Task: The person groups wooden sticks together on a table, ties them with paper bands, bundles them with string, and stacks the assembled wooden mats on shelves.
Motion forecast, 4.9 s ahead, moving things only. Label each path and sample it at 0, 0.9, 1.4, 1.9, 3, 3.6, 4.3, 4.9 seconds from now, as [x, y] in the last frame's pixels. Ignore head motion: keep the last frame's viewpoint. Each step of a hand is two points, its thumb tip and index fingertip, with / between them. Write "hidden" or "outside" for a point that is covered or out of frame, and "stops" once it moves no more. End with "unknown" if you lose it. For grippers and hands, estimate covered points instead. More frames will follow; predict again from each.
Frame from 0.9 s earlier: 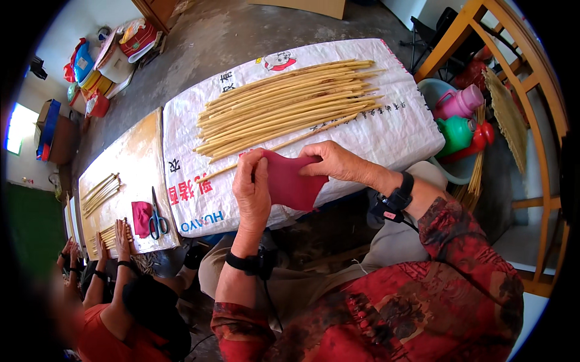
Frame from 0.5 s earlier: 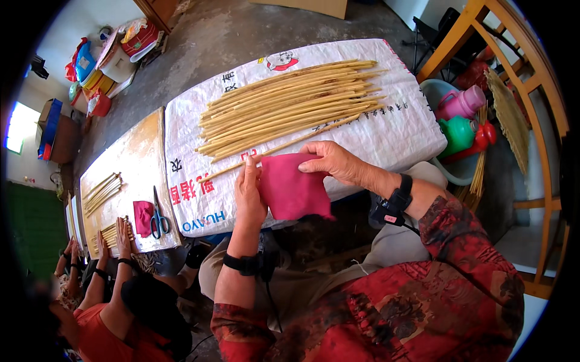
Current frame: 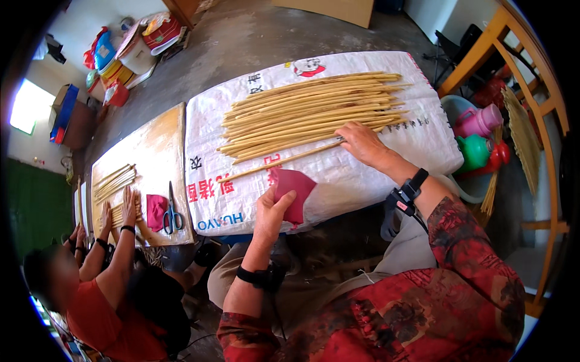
red cloth: [294, 192] [302, 182] [297, 167] [306, 169] [327, 201] [321, 191] [309, 155] [302, 161]
pair of long wooden sticks: [299, 156] [277, 150] [274, 143] [285, 147] [318, 151] [307, 157] [290, 121] [254, 150]
left hand: [292, 193]/[294, 186] [297, 181]/[300, 173] [274, 164]/[288, 153] [280, 162]/[299, 153] [314, 194]/[311, 187] [314, 185]/[319, 176] [293, 155]/[299, 135] [282, 153]/[293, 144]
right hand: [342, 144]/[339, 136] [335, 156]/[330, 150] [313, 160]/[317, 170] [316, 162]/[322, 173] [357, 154]/[352, 144] [367, 156]/[367, 151] [322, 144]/[325, 158] [308, 171]/[309, 173]

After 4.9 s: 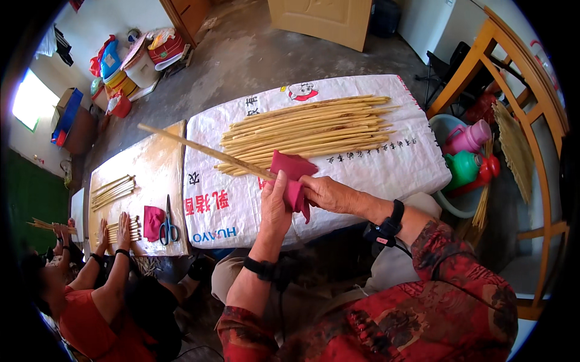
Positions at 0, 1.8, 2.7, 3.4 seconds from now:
red cloth: [293, 179] [303, 179] [310, 181] [321, 200]
pair of long wooden sticks: [249, 167] [271, 159] [271, 160] [295, 162]
left hand: [275, 172]/[286, 164] [282, 159]/[289, 157] [289, 165]/[297, 164] [309, 177]/[316, 184]
right hand: [299, 189]/[300, 191] [390, 191]/[388, 188] [463, 171]/[458, 161] [307, 287]/[296, 277]

